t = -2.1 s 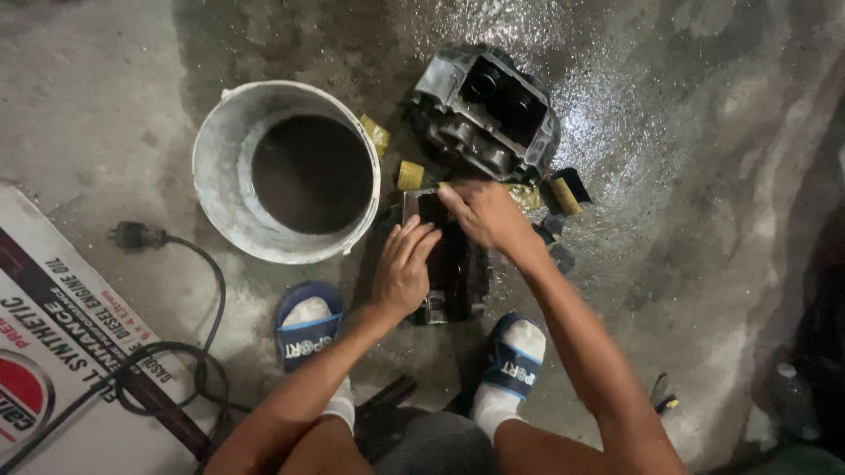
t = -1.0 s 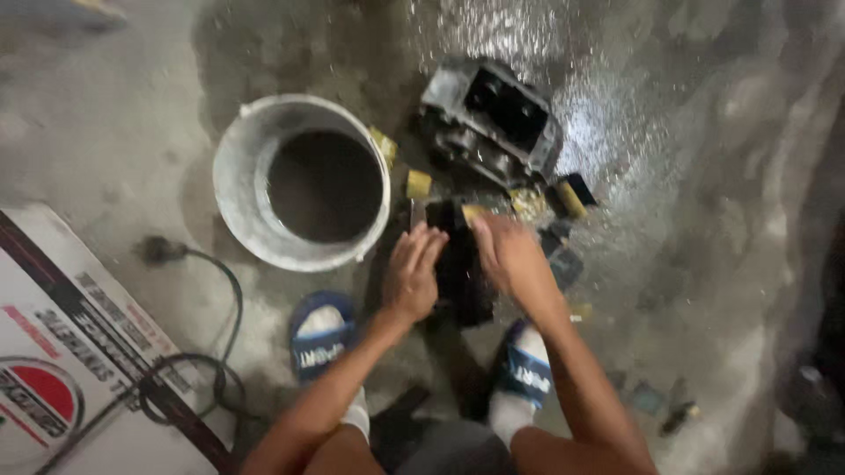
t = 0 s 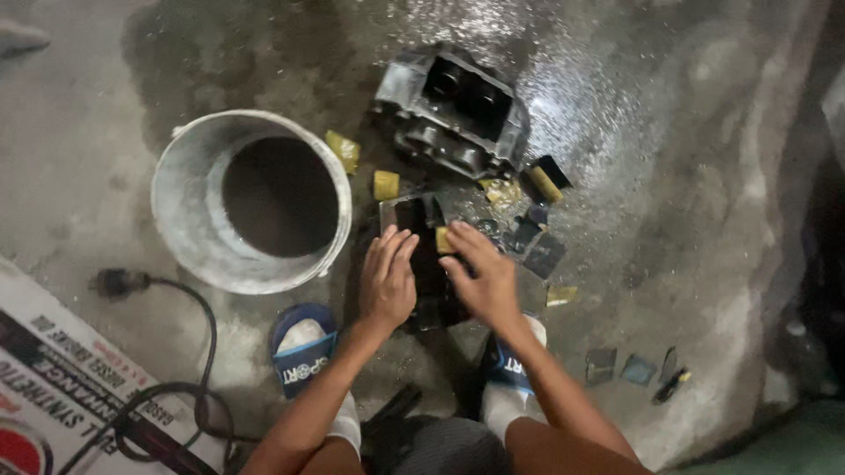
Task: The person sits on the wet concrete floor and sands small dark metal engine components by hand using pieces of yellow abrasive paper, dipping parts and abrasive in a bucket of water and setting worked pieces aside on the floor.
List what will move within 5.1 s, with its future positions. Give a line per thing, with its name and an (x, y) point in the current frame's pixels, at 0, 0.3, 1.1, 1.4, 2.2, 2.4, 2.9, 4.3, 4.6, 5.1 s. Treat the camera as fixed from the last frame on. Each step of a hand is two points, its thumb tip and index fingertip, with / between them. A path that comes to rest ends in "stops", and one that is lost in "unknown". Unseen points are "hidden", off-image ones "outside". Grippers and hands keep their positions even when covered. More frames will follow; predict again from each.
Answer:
small folded piece of yellow sandpaper: (445, 240) (442, 238) (435, 233) (434, 222) (438, 228) (441, 240) (449, 256) hidden (416, 252) (424, 239)
left hand: (405, 263)/(412, 236) (403, 264)/(409, 237) (408, 260)/(410, 235) (405, 261)/(408, 236) (401, 254)/(402, 229) (401, 254)/(400, 228) (404, 255)/(403, 229) (275, 197)/(272, 180) (416, 244)/(424, 215) (436, 221)/(409, 213)
right hand: (449, 259)/(454, 234) (445, 262)/(451, 246) (439, 217)/(454, 229) (439, 211)/(453, 226) (442, 208)/(459, 226) (441, 222)/(459, 235) (451, 241)/(462, 253) (425, 286)/(432, 283) (422, 284)/(428, 281) (432, 270)/(438, 267)

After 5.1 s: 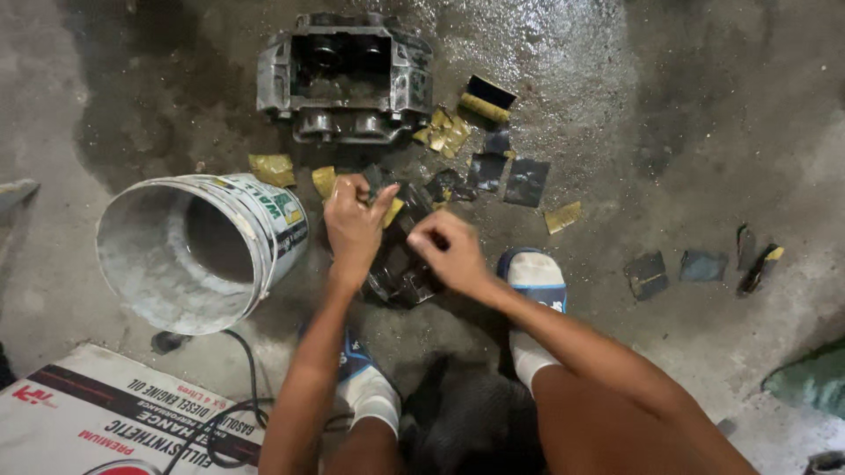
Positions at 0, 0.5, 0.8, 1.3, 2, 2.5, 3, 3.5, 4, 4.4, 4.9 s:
small folded piece of yellow sandpaper: (391, 211) (394, 215) (389, 217) (385, 209) (412, 175) (398, 157) (398, 169) (413, 178) (403, 200) (402, 203) (386, 206)
left hand: (395, 188)/(365, 191) (395, 210)/(376, 201) (383, 221)/(372, 195) (389, 224)/(377, 185) (405, 181)/(394, 158) (406, 175)/(396, 149) (416, 173)/(399, 149) (410, 162)/(401, 142) (405, 206)/(392, 174) (405, 204)/(392, 181) (403, 224)/(399, 197)
right hand: (413, 237)/(418, 232) (394, 211)/(410, 201) (395, 215)/(409, 195) (395, 215)/(365, 175) (407, 223)/(419, 183) (406, 198)/(424, 158) (410, 203)/(423, 171) (416, 214)/(430, 177) (400, 239)/(420, 194) (399, 244)/(422, 196) (400, 246)/(426, 193)

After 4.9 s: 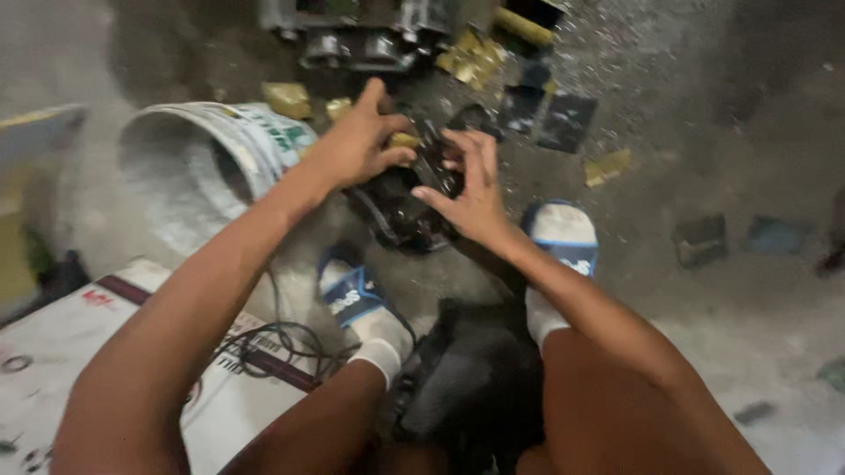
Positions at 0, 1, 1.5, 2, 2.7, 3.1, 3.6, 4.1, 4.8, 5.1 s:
small folded piece of yellow sandpaper: (404, 142) (369, 129) (414, 179) (414, 167) (425, 172) (428, 171) (431, 166) (409, 169) stops
left hand: (422, 164)/(420, 134) (382, 142)/(386, 123) (418, 190)/(405, 189) (397, 181)/(389, 174) (393, 184)/(397, 171) (394, 186)/(400, 167) (419, 180)/(411, 177) (385, 178)/(390, 170) (382, 177)/(379, 161) (381, 176)/(377, 159)
right hand: (417, 188)/(447, 129) (444, 168)/(452, 142) (433, 172)/(443, 167) (429, 156)/(444, 147) (433, 165)/(423, 105) (438, 164)/(422, 93) (437, 166)/(412, 97) (417, 158)/(425, 90) (412, 158)/(430, 101) (407, 162)/(427, 103)

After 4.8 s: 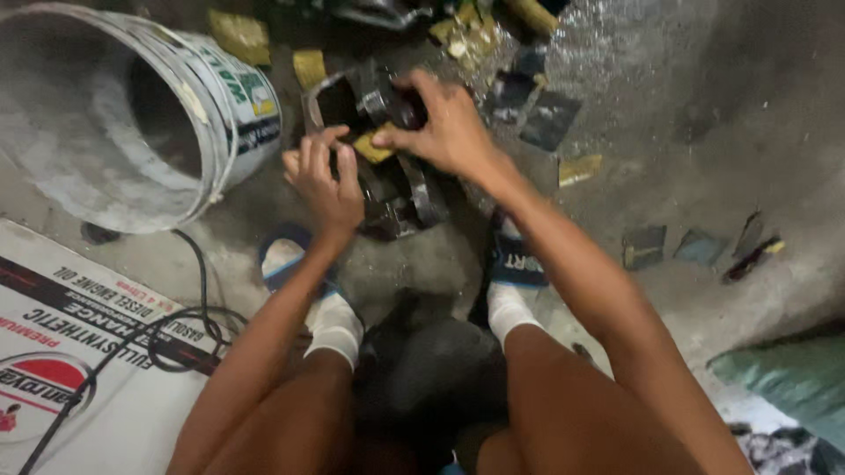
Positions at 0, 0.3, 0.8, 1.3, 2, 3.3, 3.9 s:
small folded piece of yellow sandpaper: (375, 145) (373, 144) (397, 141) (397, 141) (382, 134) (375, 130) (372, 125)
left hand: (346, 150)/(343, 131) (345, 148)/(341, 129) (346, 149)/(343, 130) (346, 149)/(340, 129) (363, 148)/(351, 129) stops
right hand: (384, 134)/(408, 73) (376, 137)/(403, 75) (375, 146)/(395, 92) (392, 129)/(425, 108) (396, 126)/(422, 122) (388, 132)/(369, 70) (387, 125)/(380, 69)

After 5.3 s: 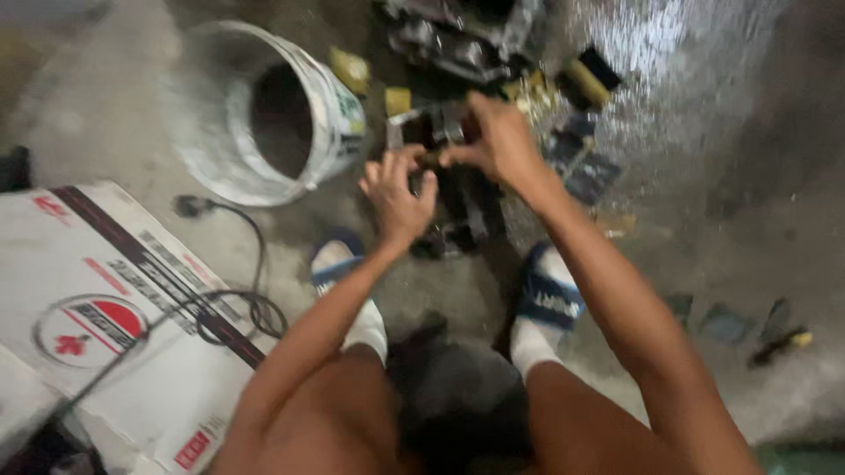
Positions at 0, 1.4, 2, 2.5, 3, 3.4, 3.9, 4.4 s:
small folded piece of yellow sandpaper: (430, 158) hidden hidden hidden (354, 143) (440, 147) (455, 178) (451, 171)
left hand: (431, 177)/(419, 158) (348, 95)/(344, 103) (455, 138)/(472, 128) (315, 102)/(314, 101) (337, 129)/(350, 100) (438, 153)/(439, 124) (447, 176)/(442, 168) (436, 201)/(427, 183)
right hand: (445, 153)/(469, 113) (466, 152)/(485, 117) (484, 143)/(475, 127) (468, 155)/(483, 117) (462, 160)/(475, 132) (486, 149)/(484, 136) (459, 181)/(477, 171) (460, 170)/(484, 158)

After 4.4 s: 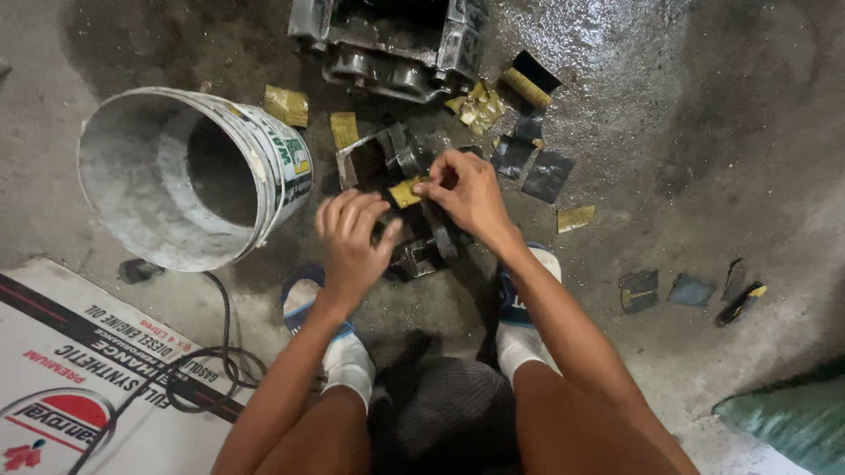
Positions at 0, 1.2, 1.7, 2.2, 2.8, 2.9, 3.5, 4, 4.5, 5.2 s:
small folded piece of yellow sandpaper: (407, 193) (406, 197) (420, 189) (426, 191) (432, 193) (433, 192) (437, 182) (481, 240) (499, 212) (452, 236)
left hand: (397, 225)/(384, 208) (388, 234)/(381, 210) (395, 230)/(386, 206) (396, 227)/(388, 204) (402, 226)/(394, 205) (404, 227)/(394, 205) (403, 225)/(394, 199) (410, 228)/(402, 205) stops
right hand: (415, 191)/(437, 174) (404, 197)/(383, 142) (405, 196)/(393, 140) (392, 180)/(420, 120) (403, 187)/(432, 122) (393, 191)/(423, 118) (418, 180)/(429, 120) (479, 227)/(477, 217) (509, 213)/(516, 200) (467, 255)/(453, 235)

